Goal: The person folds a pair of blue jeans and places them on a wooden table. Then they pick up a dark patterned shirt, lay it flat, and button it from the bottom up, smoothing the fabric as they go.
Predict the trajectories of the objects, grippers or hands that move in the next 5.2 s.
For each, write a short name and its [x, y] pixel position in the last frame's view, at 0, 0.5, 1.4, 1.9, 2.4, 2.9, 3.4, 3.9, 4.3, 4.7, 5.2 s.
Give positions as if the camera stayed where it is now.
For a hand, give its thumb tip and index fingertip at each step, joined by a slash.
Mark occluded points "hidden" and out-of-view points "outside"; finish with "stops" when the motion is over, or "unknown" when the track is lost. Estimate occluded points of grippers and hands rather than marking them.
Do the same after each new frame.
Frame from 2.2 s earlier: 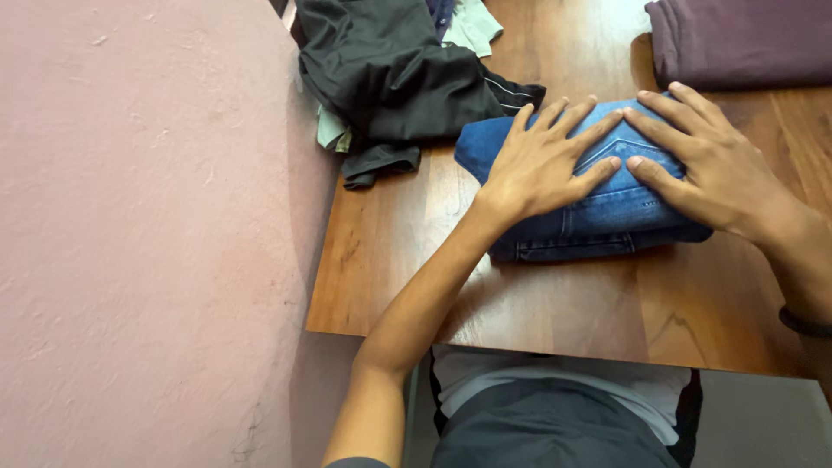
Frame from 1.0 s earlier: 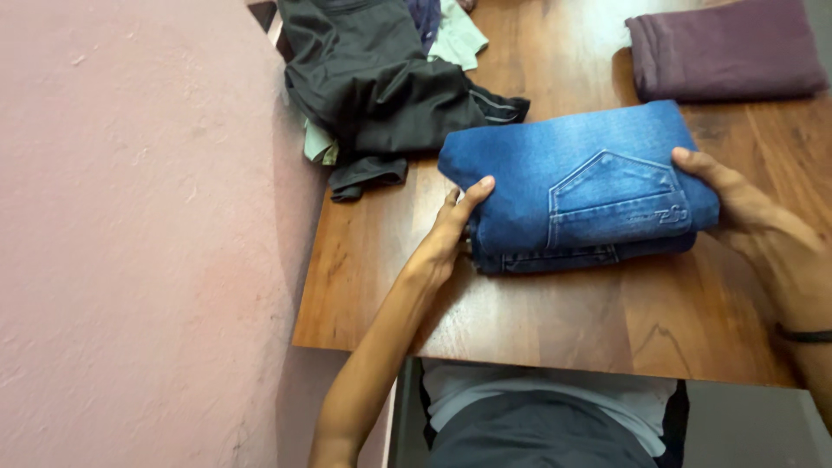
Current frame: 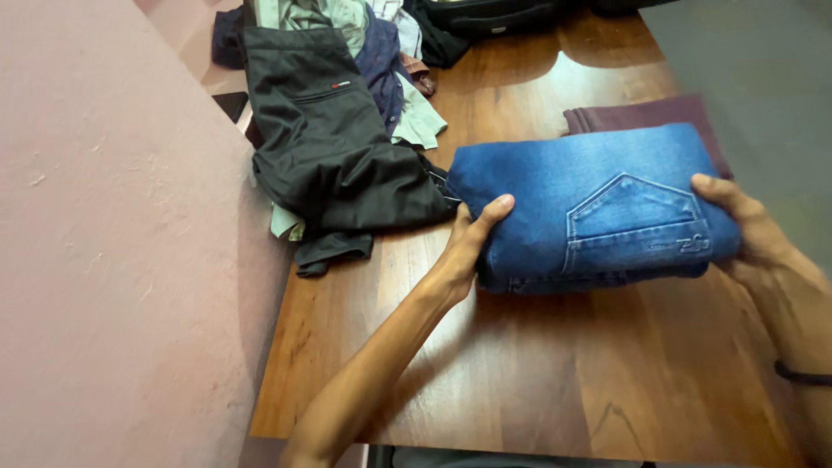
folded blue jeans: [591, 211] [641, 128] [687, 73] [683, 80] [656, 78] [653, 86] [652, 82] [678, 91] stops
left hand: [508, 199]/[494, 188] [557, 108]/[554, 116] [613, 52]/[604, 61] [612, 61]/[610, 76] [595, 61]/[588, 85] [591, 67]/[583, 92] [581, 72]/[564, 96] [557, 109]/[545, 117] [523, 171]/[522, 172] [513, 207]/[513, 202] [421, 181]/[386, 154]
right hand: [704, 176]/[678, 181] [757, 93]/[719, 112] [797, 42]/[757, 54] [786, 45]/[759, 57] [707, 33]/[728, 2] [625, 65]/[648, 27] [626, 61]/[648, 27] [619, 129]/[619, 127] [552, 204]/[557, 205] [527, 222]/[525, 209] [516, 226]/[517, 218]

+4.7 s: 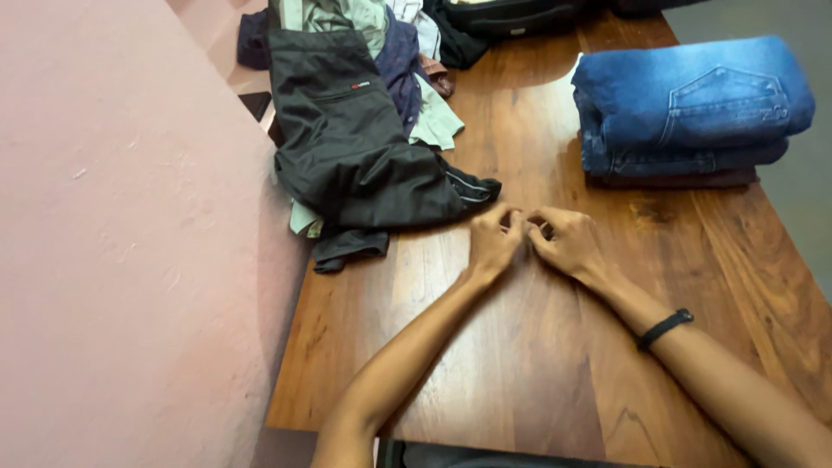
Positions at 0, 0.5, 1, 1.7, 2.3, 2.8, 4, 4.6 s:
dark purple patterned shirt: [398, 72] [398, 72] [398, 72] [398, 72] [398, 72] [398, 72] [431, 69] [401, 185]
dark charcoal trousers: [348, 140] [348, 140] [348, 145] [404, 189] [386, 204] [353, 180] [356, 186] [341, 234]
left hand: [518, 215]/[517, 209] [429, 188]/[398, 161] [428, 194]/[420, 179] [509, 244]/[495, 242] [400, 144]/[393, 134] [396, 97]/[373, 76] [460, 101]/[446, 109] [414, 250]/[404, 259]
right hand: [531, 228]/[529, 216] [521, 233]/[521, 225] [519, 233]/[520, 225] [513, 250]/[499, 198] [459, 263]/[431, 236] [419, 274]/[405, 240] [427, 273]/[409, 237] [452, 197]/[445, 208]

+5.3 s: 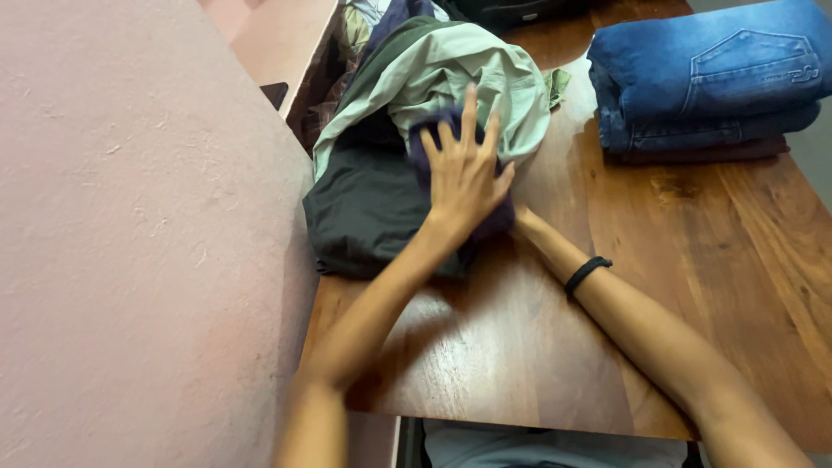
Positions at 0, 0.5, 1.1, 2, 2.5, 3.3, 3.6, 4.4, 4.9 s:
dark purple patterned shirt: [449, 149] [457, 185] [455, 185] [566, 186] [608, 203] [627, 203] [624, 196] [602, 185] [617, 194]
dark charcoal trousers: [364, 214] [364, 214] [364, 214] [364, 214] [364, 214] [364, 214] [364, 214] [393, 246] [385, 247]
pale mint green shirt: [442, 75] [407, 79] [397, 96] [353, 101] [371, 133] [361, 158] [361, 152] [321, 157] [315, 161]
olive green shirt: [554, 88] [554, 88] [554, 88] [554, 88] [554, 88] [554, 88] [554, 88] [349, 83] [339, 81]
left hand: [508, 166]/[492, 110] [475, 72]/[506, 13] [425, 83]/[430, 59] [307, 69]/[279, 65] [325, 100]/[273, 94] [458, 160]/[451, 121] [447, 149]/[453, 122] [359, 130]/[337, 98] [343, 126]/[324, 101]
right hand: [467, 177]/[468, 181] [472, 194]/[478, 194] [505, 177]/[512, 179] [713, 200]/[703, 206] [744, 199]/[746, 193] [486, 137]/[518, 124] [516, 120]/[520, 121] [648, 85]/[654, 65] [732, 63]/[735, 37]

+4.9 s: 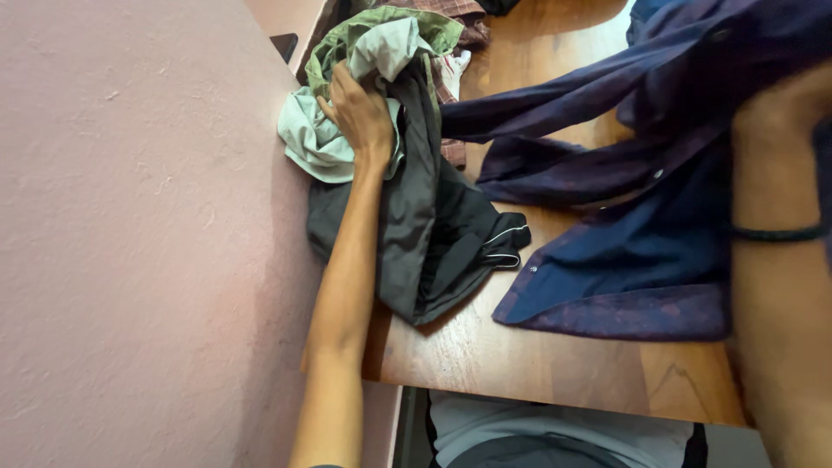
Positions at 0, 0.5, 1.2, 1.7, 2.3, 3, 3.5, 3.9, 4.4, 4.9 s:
dark purple patterned shirt: [643, 182] [654, 233] [654, 242] [655, 218] [652, 214] [646, 222] [655, 220] [640, 242] [649, 246] [653, 246]
dark charcoal trousers: [403, 221] [406, 228] [415, 230] [410, 218] [407, 232] [407, 230] [406, 231] [415, 234] [418, 243] [408, 252]
pale mint green shirt: [331, 127] [338, 132] [340, 135] [332, 135] [319, 150] [323, 144] [321, 147] [339, 133] [353, 141] [363, 153]
olive green shirt: [370, 36] [382, 43] [388, 52] [367, 69] [373, 82] [371, 80] [370, 81] [397, 65] [409, 69] [418, 85]
left hand: [363, 91]/[345, 62] [386, 91]/[369, 66] [389, 105]/[375, 82] [367, 113]/[360, 113] [383, 120]/[386, 124] [382, 120]/[384, 124] [380, 118]/[382, 124] [370, 98]/[347, 94] [440, 139]/[416, 102] [455, 182]/[436, 136]
right hand: [789, 46]/[796, 17] [702, 197]/[694, 177] [513, 181]/[515, 137] [527, 119]/[535, 113] [648, 86]/[658, 73] [448, 140]/[444, 108] [540, 42]/[543, 40] [601, 117]/[595, 96] [655, 219]/[656, 213] [657, 217]/[654, 215]

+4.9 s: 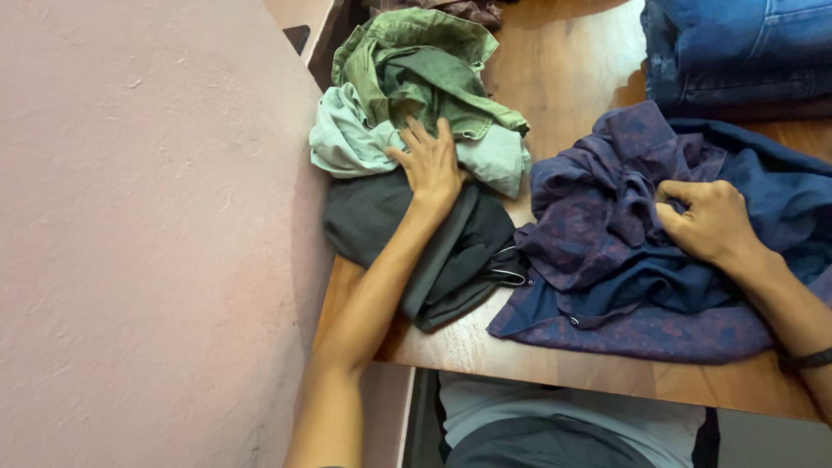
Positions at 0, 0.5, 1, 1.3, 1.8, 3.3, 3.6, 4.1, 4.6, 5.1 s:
dark purple patterned shirt: [657, 234] [657, 238] [660, 235] [659, 238] [659, 239] [650, 237] [652, 237] [655, 240] [663, 237] [673, 238]
dark charcoal trousers: [410, 241] [420, 238] [410, 125] [422, 178] [422, 169] [402, 151] [399, 145] [402, 140] [381, 156] [381, 156]
pale mint green shirt: [364, 140] [355, 140] [319, 60] [365, 88] [410, 71] stops
olive green shirt: [419, 72] [418, 67] outside [422, 24] [429, 22] stops
black garment with white piping: [491, 257] [491, 257] [481, 227] [478, 239] [427, 111] stops
left hand: [457, 171]/[438, 125] [435, 138]/[425, 124] outside [428, 90]/[428, 74] [460, 229]/[454, 147] [373, 142]/[352, 121] [370, 129]/[353, 109] [374, 123]/[356, 104] [539, 178]/[539, 153] [576, 218]/[570, 171]
right hand: [661, 204]/[658, 202] [662, 204]/[659, 202] [658, 200]/[658, 201] [657, 205]/[655, 204] [659, 204]/[656, 203] [656, 202]/[652, 199] [653, 200]/[651, 200] [652, 203]/[648, 199] [695, 168]/[686, 143] [558, 331]/[525, 307]

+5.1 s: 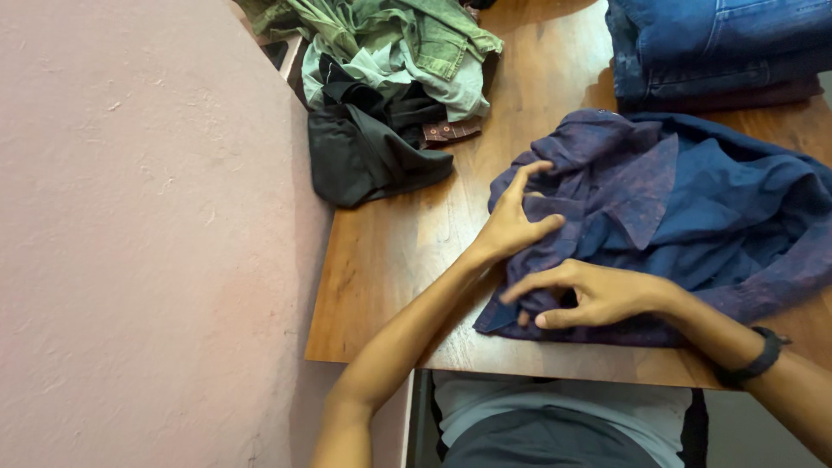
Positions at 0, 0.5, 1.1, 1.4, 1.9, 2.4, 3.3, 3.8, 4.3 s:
folded blue jeans: [719, 39] [719, 39] [719, 39] [719, 39] [715, 32] [726, 21] [713, 22] [738, 34] [738, 34]
folded maroon garment: [728, 99] [728, 99] [728, 99] [728, 99] [691, 105] [690, 108] [679, 109] [722, 118] [722, 118]
dark purple patterned shirt: [650, 227] [619, 231] [602, 249] [597, 254] [589, 254] [579, 261] [575, 266] [593, 280] [609, 275]
left hand: [555, 213]/[548, 167] [426, 155]/[423, 137] [523, 217]/[542, 189] [521, 216]/[535, 192] [525, 217]/[532, 192] [519, 221]/[528, 195] [519, 222]/[526, 199] [497, 184]/[485, 160] [484, 179]/[495, 161]
right hand: [542, 324]/[510, 303] [604, 203]/[616, 183] [659, 155]/[651, 149] [750, 79]/[820, 99] [713, 53]/[774, 69] [696, 66]/[745, 76] [681, 71]/[732, 84] [585, 218]/[573, 207] [717, 154]/[697, 170]

